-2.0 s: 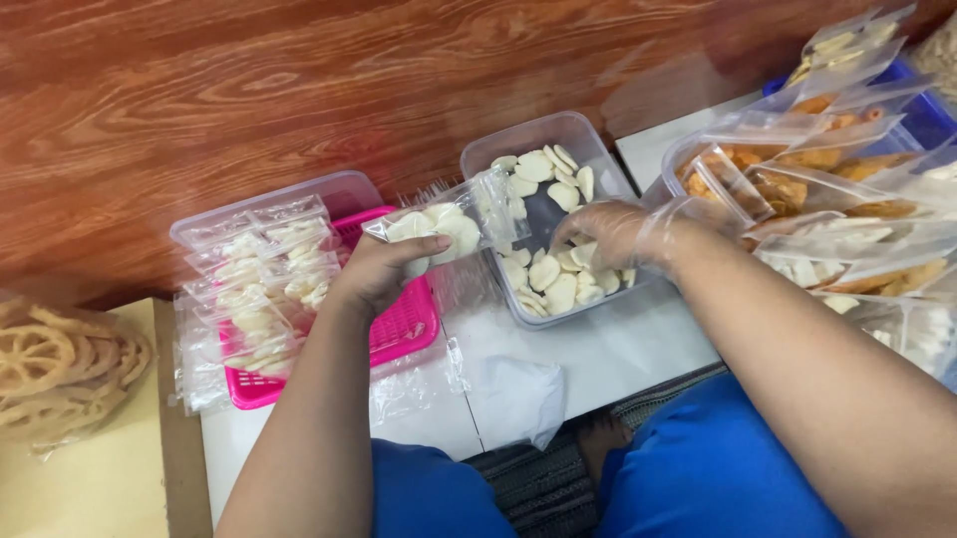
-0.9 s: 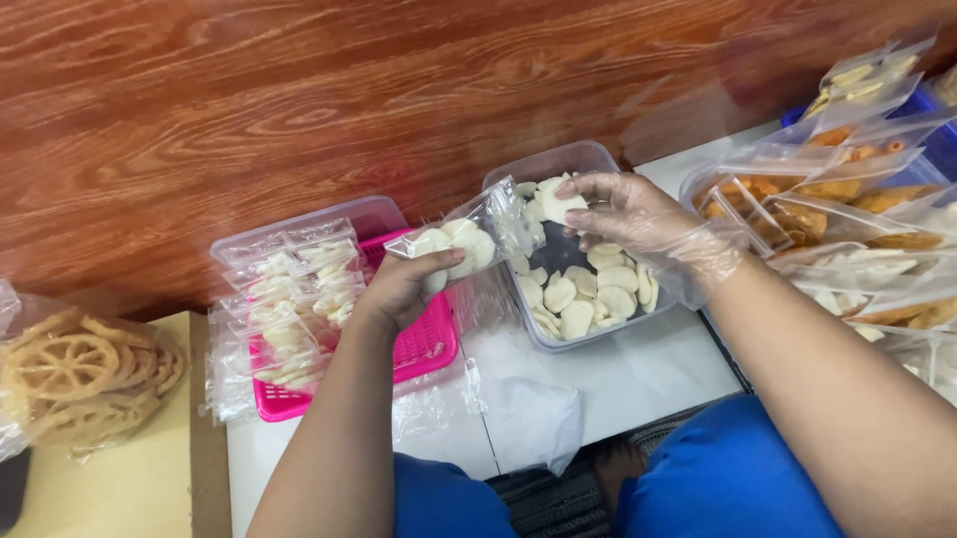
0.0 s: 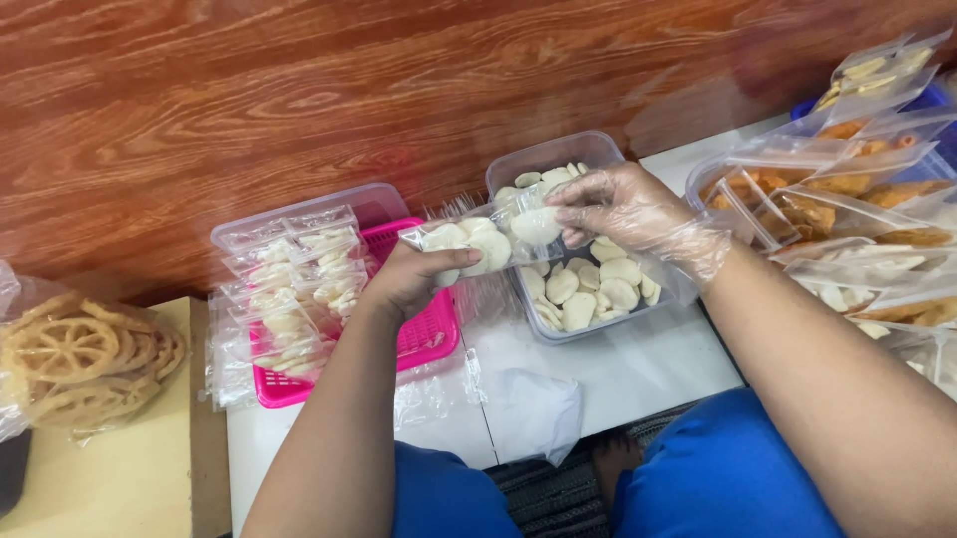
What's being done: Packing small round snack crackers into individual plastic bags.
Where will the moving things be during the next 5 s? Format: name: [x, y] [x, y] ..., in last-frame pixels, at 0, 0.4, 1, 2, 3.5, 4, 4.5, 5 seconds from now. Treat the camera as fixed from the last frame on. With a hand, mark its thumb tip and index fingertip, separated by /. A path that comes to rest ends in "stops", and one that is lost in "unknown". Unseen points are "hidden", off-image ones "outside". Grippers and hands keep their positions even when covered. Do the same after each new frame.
clear zip bag of white crackers: [478, 242] [481, 245] [481, 252] [481, 264] [478, 255] [470, 239] [464, 231] [452, 224]
round white cracker: [534, 226] [525, 239] [522, 254] [518, 267] [515, 259] [506, 242] [503, 230] hidden
left hand: [480, 262]/[469, 226] [485, 265]/[474, 227] [478, 267]/[474, 232] [467, 277]/[471, 241] [472, 267]/[465, 231] [468, 255]/[459, 225] [462, 249]/[453, 222] [442, 247]/[430, 222]
right hand: [564, 217]/[556, 201] [553, 235]/[552, 218] [551, 245]/[530, 245] [547, 264]/[522, 261] [551, 262]/[537, 245] [535, 245]/[531, 223] [535, 212]/[532, 197] [540, 250]/[532, 219]

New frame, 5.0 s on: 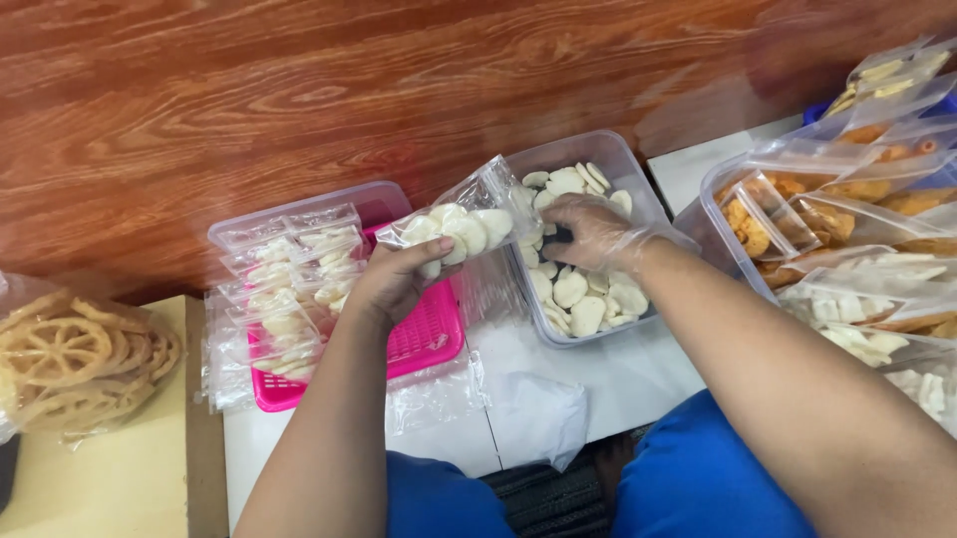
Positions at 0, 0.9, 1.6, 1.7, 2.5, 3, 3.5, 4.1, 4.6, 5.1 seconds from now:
clear zip bag of white crackers: [461, 227] [465, 236] [478, 239] [478, 240] [482, 241] [484, 242] [480, 246] [463, 241] stops
round white cracker: hidden [540, 198] [519, 209] [515, 214] [500, 218] hidden hidden hidden hidden hidden
left hand: [450, 250]/[438, 224] [463, 257]/[450, 228] [476, 260]/[465, 228] [478, 260]/[467, 228] [482, 264]/[471, 224] [481, 267]/[472, 229] [479, 265]/[470, 228] [459, 266]/[447, 236] stops
right hand: [549, 254]/[541, 223] [560, 197]/[555, 201] [541, 221]/[543, 201] [533, 224]/[536, 202] [537, 224]/[535, 202] [543, 223]/[539, 189] [538, 221]/[530, 191] [548, 273]/[551, 255] [559, 265]/[553, 247] [532, 276]/[535, 255]

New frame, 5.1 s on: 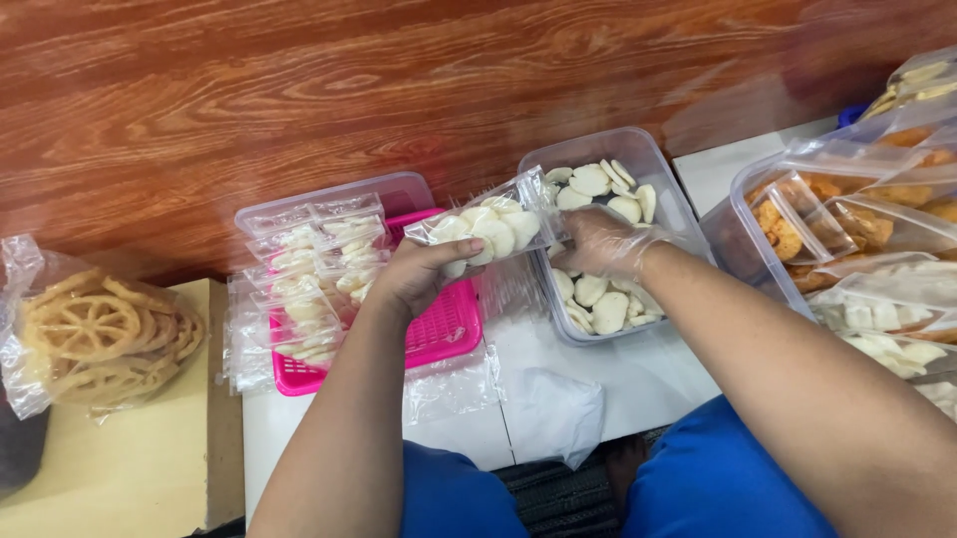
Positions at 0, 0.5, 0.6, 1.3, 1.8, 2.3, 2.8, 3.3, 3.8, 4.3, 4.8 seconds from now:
round white cracker: hidden [567, 191] [560, 193] [540, 197] [539, 199] [537, 201] [534, 204] [527, 209] hidden hidden hidden
left hand: [478, 252]/[464, 221] [483, 247]/[468, 216] [485, 247]/[469, 215] [487, 250]/[473, 217] [491, 249]/[477, 216] [489, 255]/[477, 221] [493, 254]/[484, 220] [489, 250]/[478, 215] [487, 245]/[477, 214] [486, 245]/[479, 216] [490, 247]/[485, 220]
right hand: [551, 265]/[554, 244] [573, 183]/[567, 155] [561, 190]/[563, 166] [564, 201]/[563, 182] [568, 209]/[567, 189] [560, 211]/[560, 193] [557, 224]/[552, 204] [546, 202]/[547, 191] [559, 216]/[538, 194] [564, 229]/[543, 205] [587, 225]/[549, 225]

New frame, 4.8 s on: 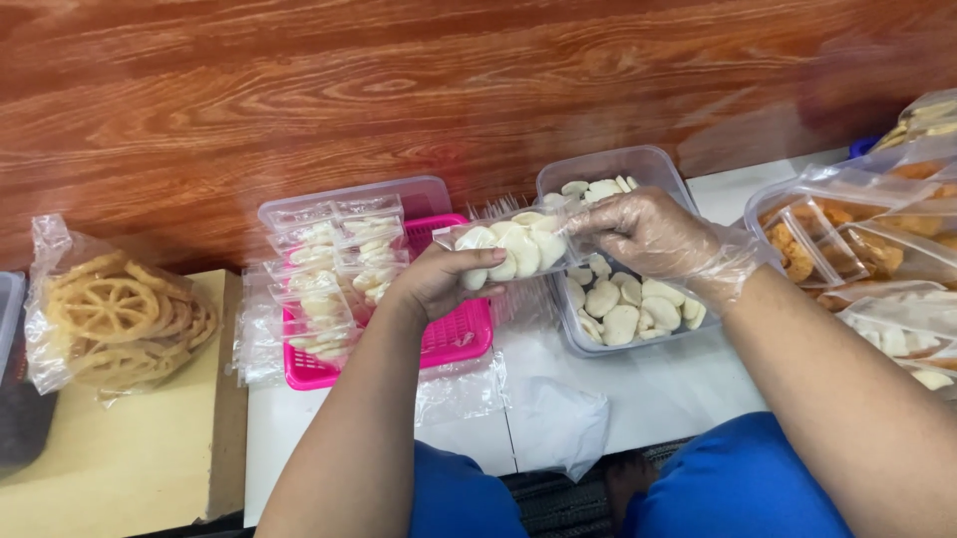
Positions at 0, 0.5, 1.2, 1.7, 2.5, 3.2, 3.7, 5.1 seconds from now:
clear zip bag of white crackers: [508, 247] [509, 235] [513, 233] [513, 239] [499, 214] [471, 283] [435, 294] [455, 293]
left hand: [507, 256]/[502, 229] [512, 251]/[501, 218] [512, 249]/[502, 218] [511, 255]/[505, 224] [491, 235]/[480, 204] [463, 260]/[462, 239] [424, 268]/[421, 269] [429, 287]/[429, 276]
right hand: [605, 239]/[567, 237] [575, 225]/[567, 190] [576, 225]/[563, 212] [576, 234]/[565, 217] [559, 194]/[556, 170] [488, 265]/[480, 249] [438, 274]/[428, 239] [473, 277]/[474, 272]

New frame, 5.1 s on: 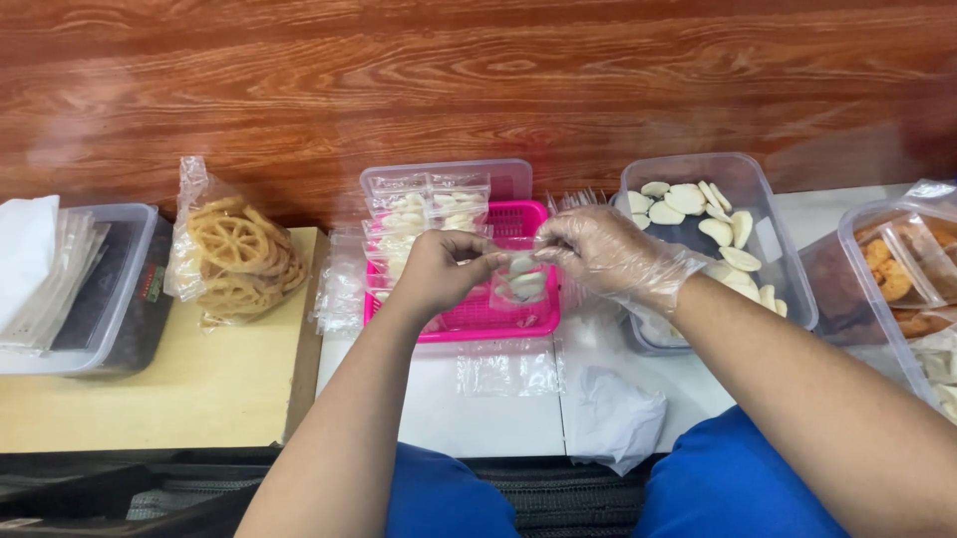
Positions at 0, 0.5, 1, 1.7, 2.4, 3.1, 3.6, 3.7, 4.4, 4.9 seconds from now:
clear zip bag of white crackers: [520, 276] [518, 282] [508, 289] [490, 285] [468, 270] stops
empty clear zip bag: [508, 369] [508, 369] [508, 369] [508, 369] [508, 369] [508, 369] [508, 369] [508, 369] [487, 351] [489, 350]
left hand: [500, 264]/[502, 254] [503, 274]/[503, 263] [487, 279]/[489, 270] [475, 284]/[475, 274] [428, 254]/[423, 238] [417, 254]/[409, 229] [515, 381]/[520, 363] [481, 379]/[490, 360] [495, 366]/[467, 344] [503, 385]/[476, 333]
right hand: [545, 260]/[546, 255] [535, 267]/[534, 259] [525, 276]/[522, 271] [512, 278]/[507, 265] [487, 256]/[486, 242] [494, 266]/[486, 235] [564, 361]/[564, 354] [567, 374]/[563, 361] [539, 398]/[505, 334] [520, 372]/[503, 325]

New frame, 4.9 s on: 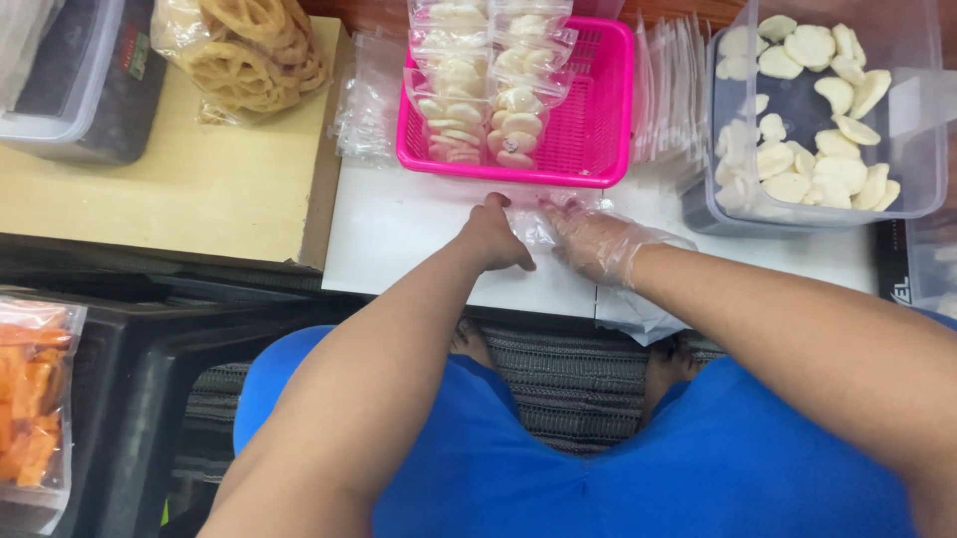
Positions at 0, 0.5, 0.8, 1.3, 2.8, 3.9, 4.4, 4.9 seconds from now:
empty clear zip bag: [531, 223] [545, 198] [601, 145] [768, 112] [916, 90] [861, 87] [895, 93] [888, 95]
left hand: [529, 265]/[503, 206] [511, 220]/[502, 212] [560, 160]/[551, 150] [740, 204]/[748, 37] [748, 166]/[794, 69] [773, 150]/[782, 65] [778, 171]/[806, 73] [774, 169]/[815, 80]
right hand: [554, 253]/[542, 200] [569, 209]/[570, 225] [629, 150]/[606, 146] [721, 107]/[698, 103] [905, 97]/[857, 76] [807, 228]/[795, 154] [805, 181]/[795, 165] [883, 129]/[874, 119]

